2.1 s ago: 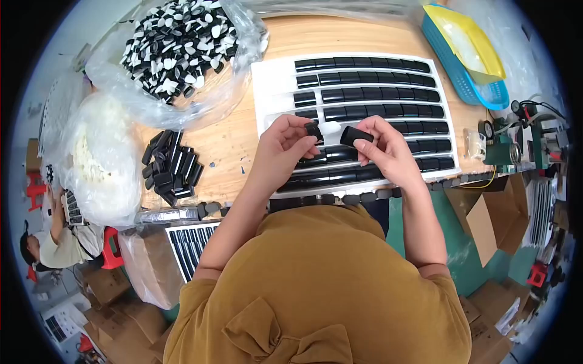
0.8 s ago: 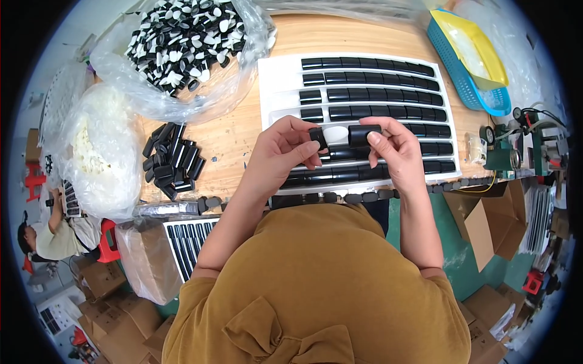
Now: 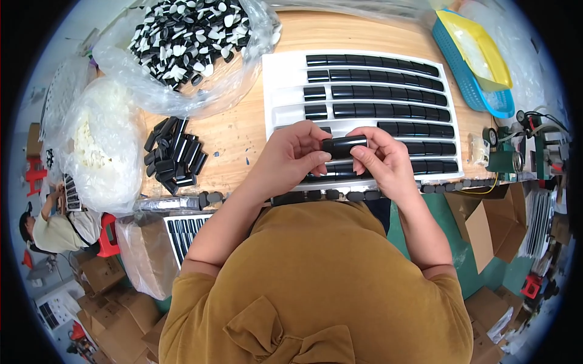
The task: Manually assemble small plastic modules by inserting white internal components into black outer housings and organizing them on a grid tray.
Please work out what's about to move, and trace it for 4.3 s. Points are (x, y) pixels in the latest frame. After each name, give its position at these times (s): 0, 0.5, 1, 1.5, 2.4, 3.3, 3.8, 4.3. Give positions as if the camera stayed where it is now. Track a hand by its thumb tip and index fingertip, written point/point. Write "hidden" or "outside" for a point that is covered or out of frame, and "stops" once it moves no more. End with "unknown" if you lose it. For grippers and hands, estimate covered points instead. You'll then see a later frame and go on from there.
black plastic housing: (350, 146) (348, 143) (321, 173) (320, 155) (345, 131) stops
white insert with black base: (327, 147) (326, 144) (302, 180) (302, 159) hidden hidden hidden hidden
black plastic housing: hidden hidden hidden hidden hidden (387, 128) (364, 132) (358, 140)
white insert with black base: hidden hidden hidden hidden (200, 72) (330, 122) (340, 133) (335, 141)
left hand: (327, 155)/(332, 141) (326, 149)/(328, 138) (300, 109)/(351, 147) (305, 100)/(334, 126) (207, 76)/(197, 72) (323, 127)/(326, 114) (330, 137)/(334, 123) (335, 145)/(340, 131)
right hand: (355, 148)/(349, 137) (356, 141)/(346, 134) (327, 171)/(321, 169) (325, 153)/(320, 151) (352, 129)/(364, 129) (385, 129)/(401, 125) (369, 134)/(369, 123) (362, 146)/(360, 127)

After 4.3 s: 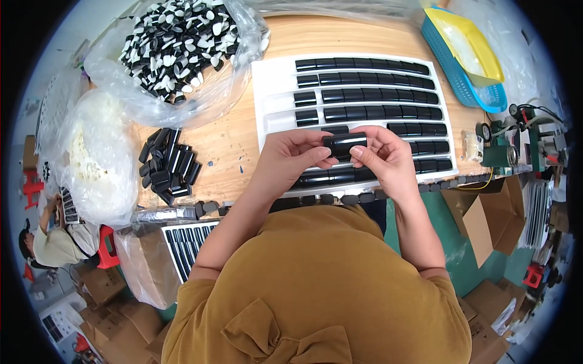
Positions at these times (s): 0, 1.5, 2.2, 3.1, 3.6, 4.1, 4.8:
black plastic housing: (350, 144) (373, 124) (363, 131) stops
white insert with black base: (327, 147) (361, 123) hidden hidden hidden hidden hidden
black plastic housing: (396, 129) hidden hidden (396, 129) (398, 130) (371, 140) (355, 150)
white insert with black base: hidden hidden hidden (153, 101) (321, 125) (339, 136) (333, 151)
left hand: (327, 150)/(332, 136) (186, 99)/(186, 94) (198, 104)/(194, 97) (162, 96)/(151, 97) (310, 127)/(310, 118) (327, 144)/(327, 128) (332, 161)/(335, 144)
right hand: (354, 150)/(352, 131) (377, 129)/(381, 116) (367, 132)/(378, 129) (393, 131)/(405, 124) (400, 137)/(403, 123) (371, 147)/(368, 133) (354, 158)/(351, 146)

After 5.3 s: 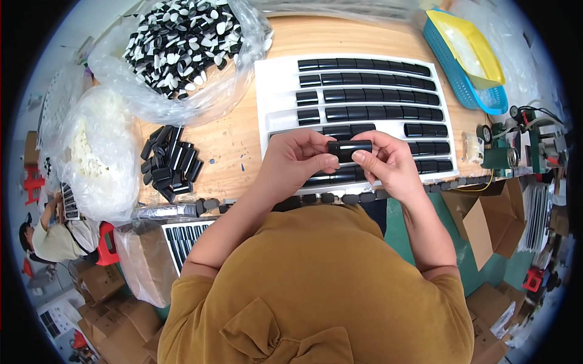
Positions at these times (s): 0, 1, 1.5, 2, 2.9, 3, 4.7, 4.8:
black plastic housing: (355, 150) (316, 175) (408, 126) (386, 130) stops
white insert with black base: (333, 151) (297, 180) (396, 124) hidden hidden hidden hidden hidden
black plastic housing: (414, 130) (414, 130) hidden hidden (412, 125) (413, 127) (316, 168) (317, 165)
white insert with black base: hidden hidden hidden (202, 72) (332, 120) (333, 121) (299, 172) (299, 169)
left hand: (333, 159)/(335, 144) (287, 113)/(338, 149) (186, 94)/(179, 93) (207, 76)/(202, 72) (323, 129)/(324, 114) (325, 130)/(325, 115) (295, 111)/(334, 141) (301, 109)/(331, 136)
right hand: (354, 156)/(351, 146) (316, 180)/(311, 176) (410, 127)/(419, 124) (390, 131)/(400, 130) (405, 127)/(423, 126) (407, 125)/(423, 123) (320, 172)/(316, 164) (321, 169)/(316, 160)

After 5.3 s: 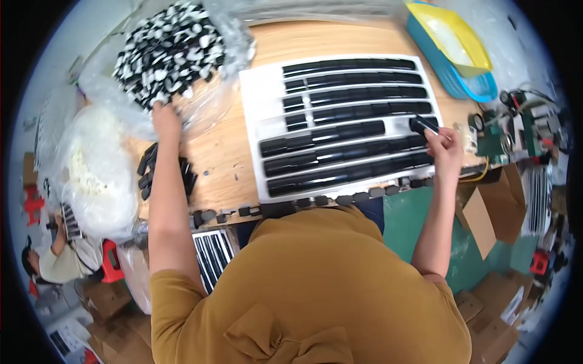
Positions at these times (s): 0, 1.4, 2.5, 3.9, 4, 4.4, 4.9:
black plastic housing: (424, 126) hidden (399, 126) stops
black plastic housing: hidden (419, 124) (347, 144) (305, 174) (305, 176) (301, 158) (425, 124)
white insert with black base: hidden (298, 122) (325, 148) (289, 181) (290, 182) (288, 164) (415, 120)
left hand: (174, 111)/(174, 107) (295, 129)/(296, 115) (324, 154)/(328, 140) (264, 117)/(326, 146) (265, 118)/(324, 148) (271, 110)/(307, 123) (185, 98)/(187, 86)
right hand: (427, 131)/(435, 128) (412, 125)/(430, 124) (354, 147)/(350, 133) (313, 176)/(309, 167) (312, 178)/(308, 169) (313, 159)/(307, 148) (432, 127)/(439, 124)

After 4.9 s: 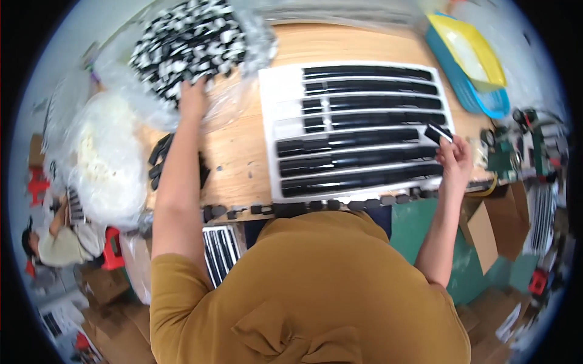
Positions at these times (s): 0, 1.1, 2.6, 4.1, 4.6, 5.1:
black plastic housing: hidden (443, 135) (360, 150) (448, 134) (443, 136) (439, 130)
white insert with black base: hidden (300, 116) (337, 151) (439, 131) (435, 135) hidden
left hand: (200, 92)/(203, 80) (295, 120)/(301, 111) (340, 159)/(339, 142) (255, 101)/(282, 105) (232, 119)/(255, 120) (256, 130)/(263, 122)
right hand: (445, 138)/(451, 136) (447, 138)/(454, 135) (368, 156)/(362, 139) (448, 134)/(456, 134) (453, 137)/(457, 136) (448, 133)/(451, 132)

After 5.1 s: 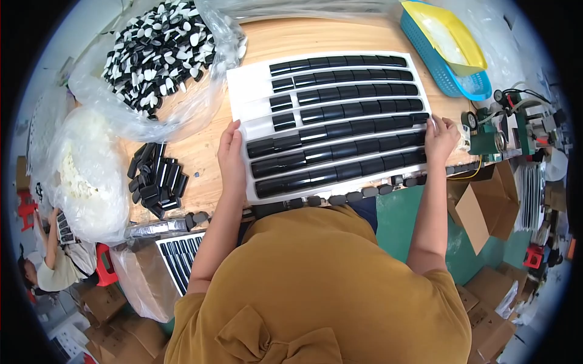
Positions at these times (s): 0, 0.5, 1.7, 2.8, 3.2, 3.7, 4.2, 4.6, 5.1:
black plastic housing: (284, 121) (284, 121) (284, 121) (293, 120) (251, 132) (246, 126) (226, 145) (228, 148) (225, 150)
white grid tray: (333, 120) (346, 119) stops
left hand: (232, 130)/(238, 122) (246, 126)/(252, 118) (179, 92)/(175, 89) (243, 150)/(237, 142) (244, 150)/(239, 143) (244, 150)/(238, 144) (245, 150)/(237, 142) (245, 151)/(236, 143) (223, 123)/(221, 118)
right hand: (429, 121)/(432, 120) (424, 119)/(428, 116) (314, 120)/(314, 107) (303, 118)/(320, 107) (282, 114)/(286, 102) (269, 126)/(266, 112) (250, 142)/(238, 132) (250, 142)/(233, 140) (248, 148)/(233, 141)

